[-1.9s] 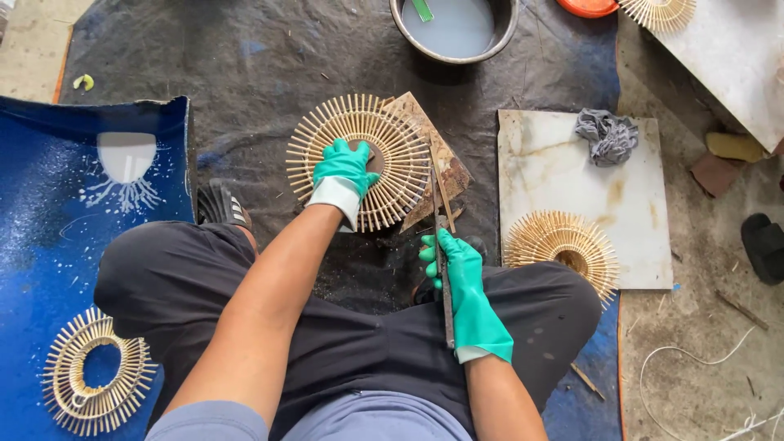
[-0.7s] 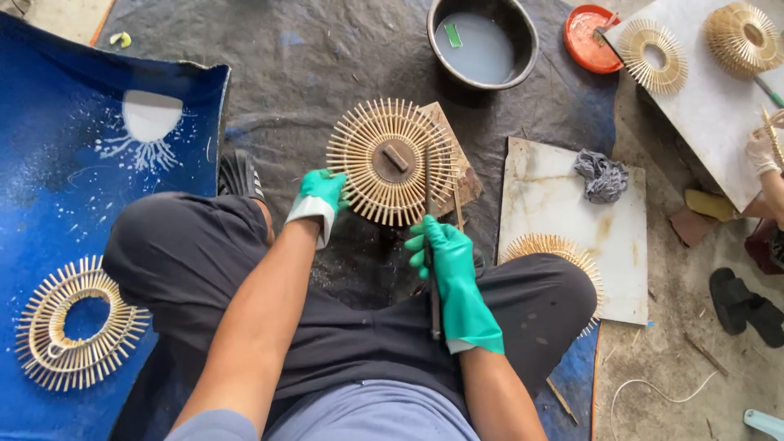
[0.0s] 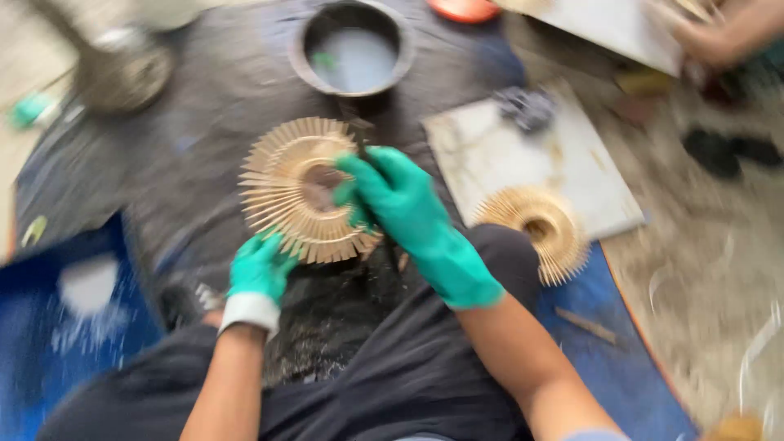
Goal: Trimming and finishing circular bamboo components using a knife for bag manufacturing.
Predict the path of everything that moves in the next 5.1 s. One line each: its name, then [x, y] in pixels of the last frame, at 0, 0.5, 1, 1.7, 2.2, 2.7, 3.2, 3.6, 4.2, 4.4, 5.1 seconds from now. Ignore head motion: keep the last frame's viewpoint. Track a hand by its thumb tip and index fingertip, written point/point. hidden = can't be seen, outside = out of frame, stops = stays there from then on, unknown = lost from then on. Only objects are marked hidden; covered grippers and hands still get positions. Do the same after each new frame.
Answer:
spoked bamboo ring: [316, 190] [467, 191] [542, 226] stops
spoked bamboo ring with loop: hidden hidden hidden outside [134, 411] [201, 334] [311, 210] [338, 197] [325, 184] [324, 183] [314, 190]
long dark knife: [371, 190] [401, 110] [389, 158] [364, 252] [428, 268] [386, 225] [407, 237] [422, 243] [431, 299] [420, 284] [414, 296]
left hand: [280, 232]/[280, 221] [420, 206]/[418, 201] [438, 217]/[431, 209] outside [200, 388]/[162, 391] [325, 184]/[316, 166] [276, 206]/[306, 194] [271, 224]/[269, 206] [274, 218]/[261, 198] [275, 218]/[262, 198] [267, 223]/[250, 201]
right hand: [357, 161]/[350, 159] [425, 113]/[414, 115] [420, 100]/[422, 96] [147, 278]/[143, 290] [279, 235]/[280, 245] [371, 210]/[358, 215] [388, 196]/[382, 207] [424, 191]/[415, 186] [405, 267]/[385, 246] [405, 267]/[383, 245] [396, 271]/[372, 248]

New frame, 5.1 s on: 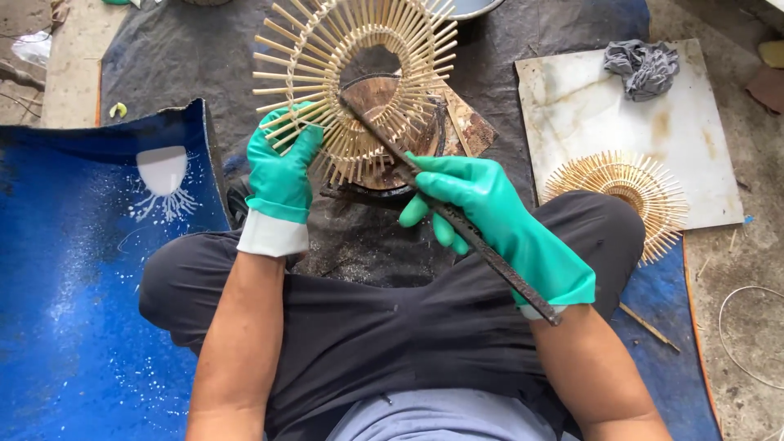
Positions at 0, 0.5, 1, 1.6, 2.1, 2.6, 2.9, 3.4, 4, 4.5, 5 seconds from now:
spoked bamboo ring with loop: [358, 77] [371, 68] [356, 72] [360, 69] [356, 70] [367, 76] [354, 74] [372, 77] [361, 73] [381, 83] [358, 79]

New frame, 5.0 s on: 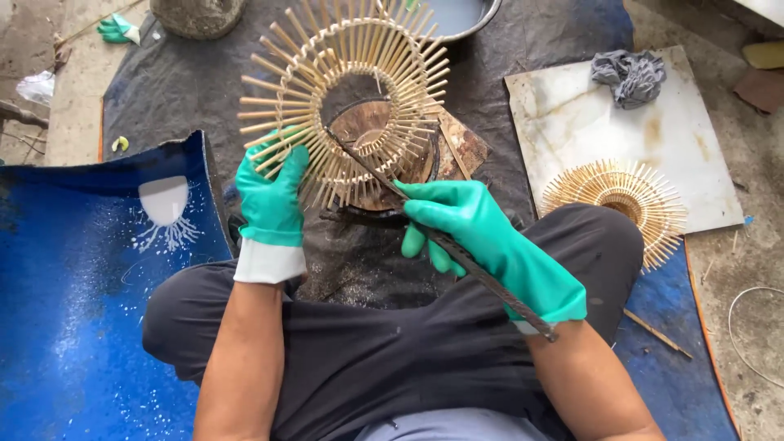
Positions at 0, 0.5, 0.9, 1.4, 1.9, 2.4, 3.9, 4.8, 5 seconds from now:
spoked bamboo ring with loop: [345, 100] [365, 90] [346, 87] [360, 95] [350, 89] [354, 99] [369, 96] [362, 93] [343, 99]
long dark knife: [439, 234] [443, 223] [440, 226] [441, 229] [441, 226] [443, 231] [442, 229] [441, 226] [445, 213]
right hand: [414, 202]/[397, 183] [425, 185]/[402, 179] [421, 193]/[400, 180] [422, 195]/[401, 183] [420, 189]/[401, 181] [422, 195]/[401, 183] [424, 197]/[403, 188] [427, 191]/[404, 183] [429, 176]/[413, 175]

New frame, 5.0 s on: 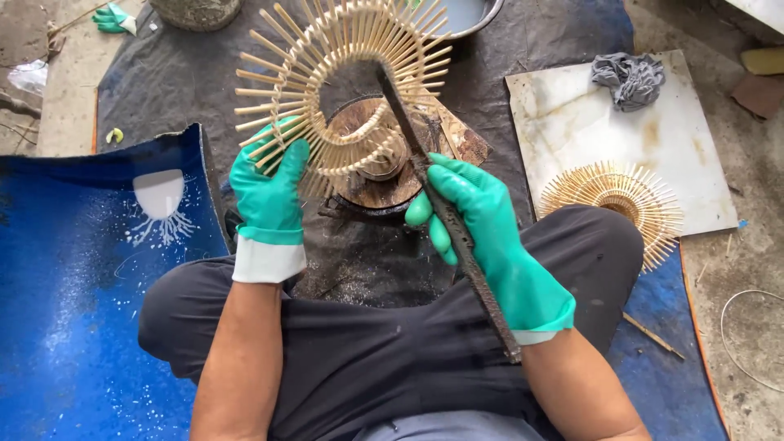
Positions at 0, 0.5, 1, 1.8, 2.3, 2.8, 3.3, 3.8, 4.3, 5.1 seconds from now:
spoked bamboo ring with loop: [343, 93] [358, 96] [345, 104] [367, 186] [373, 193] [372, 188] [369, 190] [367, 199] [367, 207] [369, 210]
long dark knife: [446, 212] [450, 217] [452, 220] [455, 202] [429, 161] [426, 154] [458, 186] [403, 145] stops
round wooden turntable mold: [379, 153] [379, 153] [379, 153] [379, 153] [346, 161] [345, 149] [344, 149] [335, 162] [325, 159] [336, 161]
left hand: [306, 147]/[291, 123] [305, 149]/[293, 128] [312, 156]/[297, 133] [350, 233]/[363, 209] [333, 219]/[308, 204] [336, 212]/[311, 188] [355, 205]/[345, 182] [345, 205]/[337, 201] [350, 188]/[346, 190] [343, 205]/[340, 208]
right hand: [430, 174]/[413, 173] [430, 191]/[409, 178] [438, 185]/[416, 177] [451, 160]/[446, 180] [427, 171]/[435, 179] [427, 167]/[434, 176] [461, 191]/[470, 189] [430, 158]/[436, 156] [366, 182]/[387, 188] [379, 176]/[398, 184]

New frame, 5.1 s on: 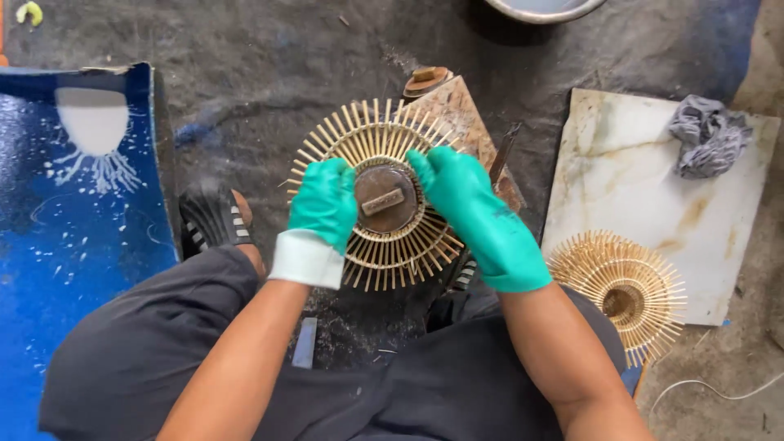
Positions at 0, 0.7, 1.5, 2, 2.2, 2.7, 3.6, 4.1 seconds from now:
spoked bamboo ring with loop: [383, 195] [383, 179] [384, 171] [388, 174] [392, 165] [391, 161] [385, 178] [388, 190]
round wooden turntable mold: [385, 198] [386, 184] [387, 177] [391, 181] [393, 172] [395, 168] [391, 187] [394, 197]
left hand: [349, 172]/[343, 172] [360, 196]/[349, 162] [365, 197]/[341, 149] [361, 199]/[347, 161] [339, 188]/[335, 158] [383, 219]/[370, 157] [412, 226]/[395, 148] [417, 183]/[400, 116]
right hand: [414, 156]/[434, 170] [406, 148]/[426, 171] [391, 138]/[419, 151] [392, 138]/[425, 142] [445, 97]/[456, 109] [433, 161]/[447, 180] [500, 147]/[499, 169] [432, 141]/[450, 153]

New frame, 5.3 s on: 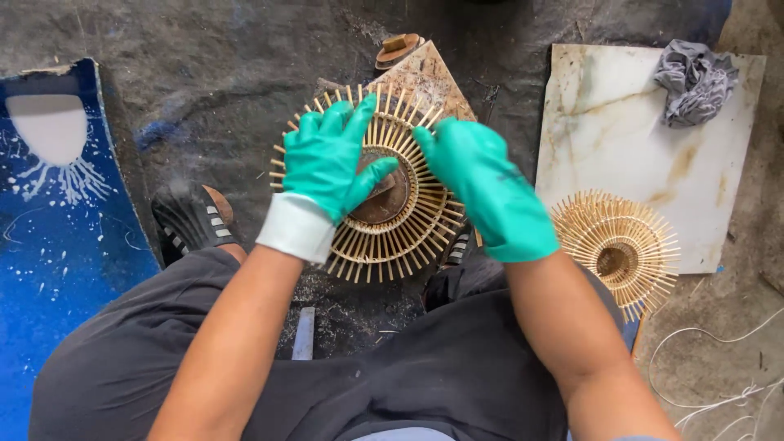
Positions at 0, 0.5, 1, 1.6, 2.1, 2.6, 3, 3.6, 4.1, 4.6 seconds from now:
left hand: [391, 163]/[365, 99] [388, 149]/[364, 102] [382, 155]/[353, 94] [383, 146]/[365, 95] [384, 160]/[354, 96] [375, 172]/[334, 107] [377, 178]/[337, 110] [380, 191]/[346, 107] [362, 182]/[320, 113] [358, 186]/[313, 121]
right hand: [421, 131]/[443, 146] [410, 115]/[433, 127] [425, 118]/[446, 130] [415, 98]/[442, 108] [408, 115]/[436, 124] [420, 101]/[449, 120] [403, 116]/[430, 130] [423, 136]/[445, 154] [423, 105]/[442, 125] [422, 98]/[445, 115]

